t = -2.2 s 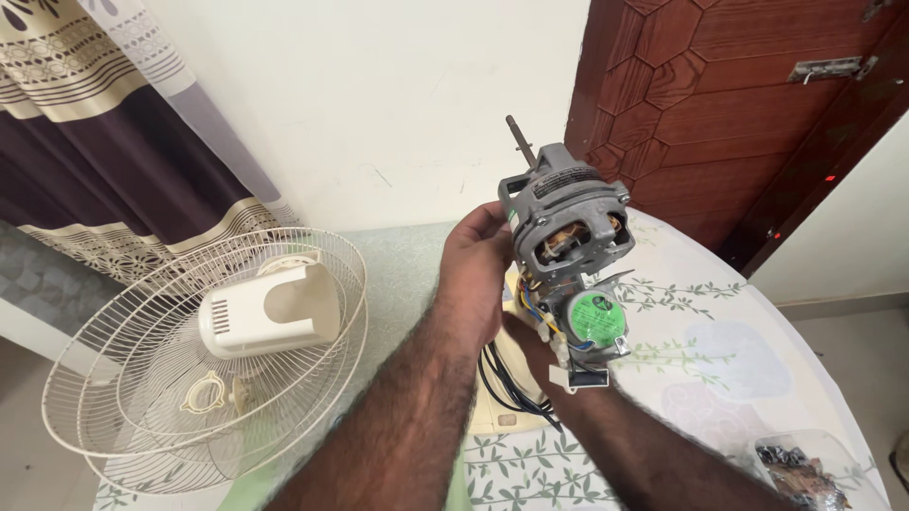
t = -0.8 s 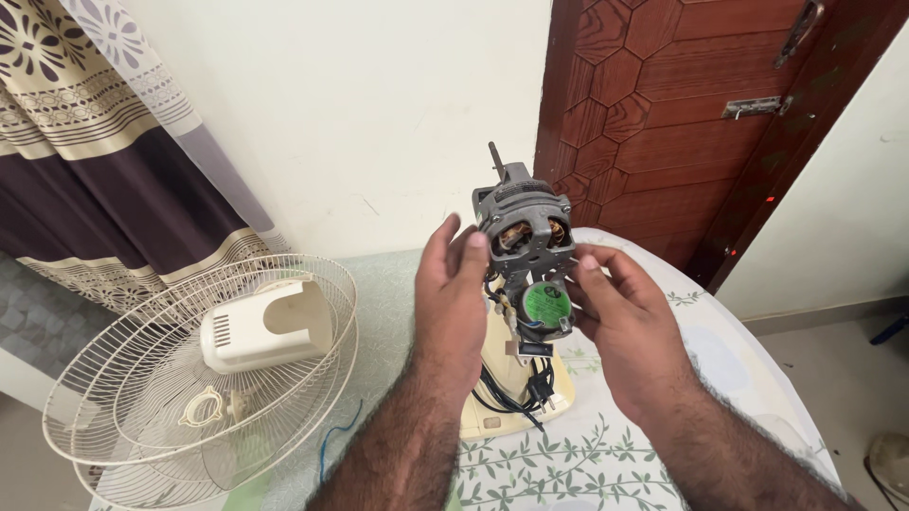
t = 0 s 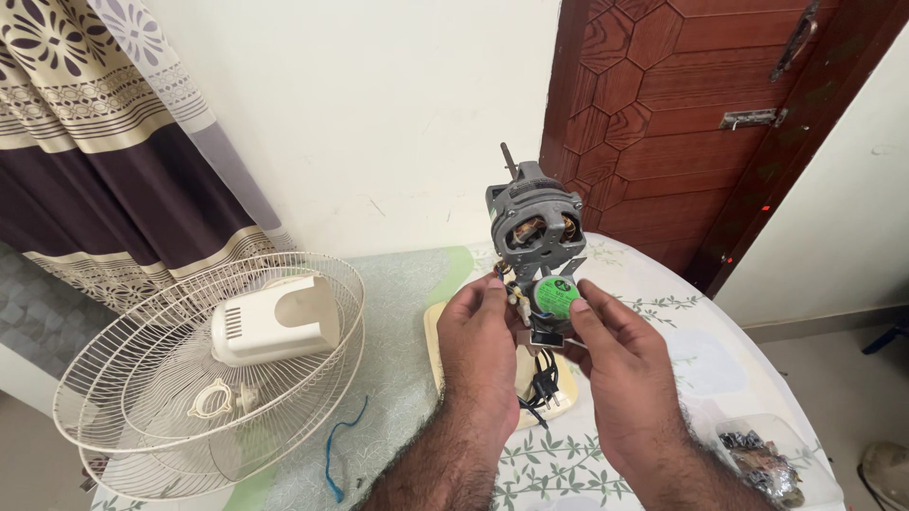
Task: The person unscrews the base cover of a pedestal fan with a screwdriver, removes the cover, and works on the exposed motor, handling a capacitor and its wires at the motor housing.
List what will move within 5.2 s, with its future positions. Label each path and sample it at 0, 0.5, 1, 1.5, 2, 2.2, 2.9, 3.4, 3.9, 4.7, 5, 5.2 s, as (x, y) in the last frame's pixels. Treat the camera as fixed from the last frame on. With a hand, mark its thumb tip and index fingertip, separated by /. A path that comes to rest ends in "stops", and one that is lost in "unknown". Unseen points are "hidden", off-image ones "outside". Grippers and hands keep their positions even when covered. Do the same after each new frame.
grey metal bracket: hidden hidden hidden hidden hidden hidden (393, 468) (393, 461) (396, 460) (412, 398) (423, 363) (432, 362)
left hand: (491, 282)/(512, 279) (489, 280)/(504, 276) (489, 282)/(504, 281) (474, 330)/(489, 326) (415, 419)/(423, 412) (388, 467)/(395, 457) outside (364, 503)/(370, 491) (367, 504)/(371, 498) (370, 415)/(370, 407) (403, 392)/(409, 391) (433, 395)/(441, 389)
right hand: (581, 304)/(572, 284) (574, 300)/(563, 276) (561, 309)/(556, 281) (601, 327)/(582, 315) (507, 423)/(500, 420) (474, 467)/(469, 466) outside (389, 482)/(400, 476) (405, 469)/(412, 470) (425, 417)/(428, 409) (431, 397)/(427, 395) (452, 391)/(434, 402)

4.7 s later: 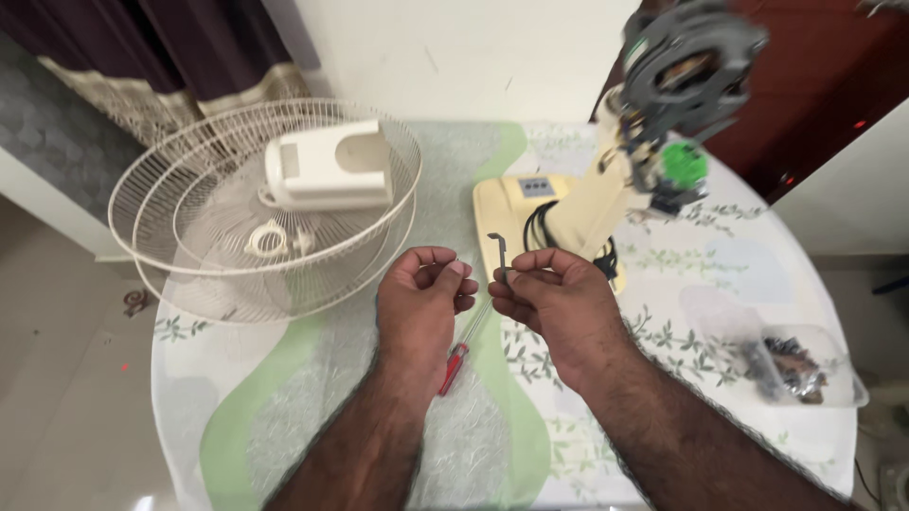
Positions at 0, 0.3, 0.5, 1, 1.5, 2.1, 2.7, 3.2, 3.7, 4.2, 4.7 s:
black and white capacitor: (665, 206) (665, 206) (665, 206) (665, 206) (665, 206) (665, 206) (665, 206) (665, 206) (680, 190) (699, 148) (698, 157)
grey metal bracket: (500, 255) (543, 213) (564, 209) (607, 232) (617, 251) (650, 147) (777, 156) (767, 163) (728, 149) (721, 147) (723, 138)
left hand: (456, 266)/(456, 259) (525, 238)/(530, 238) (566, 243)/(572, 239) (617, 271)/(622, 259) (611, 244)/(623, 249) (672, 152)/(677, 131) (786, 173)/(799, 154) (678, 195)/(629, 173) (693, 195)/(654, 161) (709, 159)/(710, 122) (713, 182)/(710, 142)
right hand: (515, 275)/(517, 269) (550, 249)/(545, 247) (586, 242)/(561, 252) (642, 253)/(604, 261) (649, 252)/(618, 275) (764, 213)/(722, 217) (805, 213)/(786, 230) (771, 199)/(778, 220) (740, 181)/(747, 202) (723, 183)/(719, 197) (722, 183)/(716, 179)

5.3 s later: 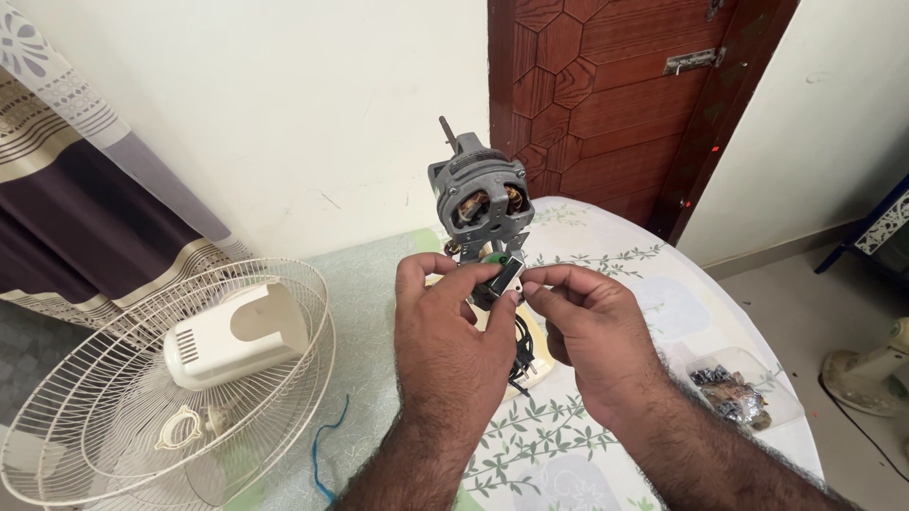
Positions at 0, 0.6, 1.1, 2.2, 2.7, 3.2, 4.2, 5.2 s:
small metal screw: hidden hidden hidden hidden (557, 276) (523, 288) (516, 288) (516, 296)
right hand: (532, 292)/(522, 286) (517, 306)/(520, 290) (516, 303)/(517, 293) (567, 319)/(551, 323) (569, 282)/(556, 273) (528, 292)/(523, 295) (530, 289)/(532, 283) (532, 301)/(527, 290)

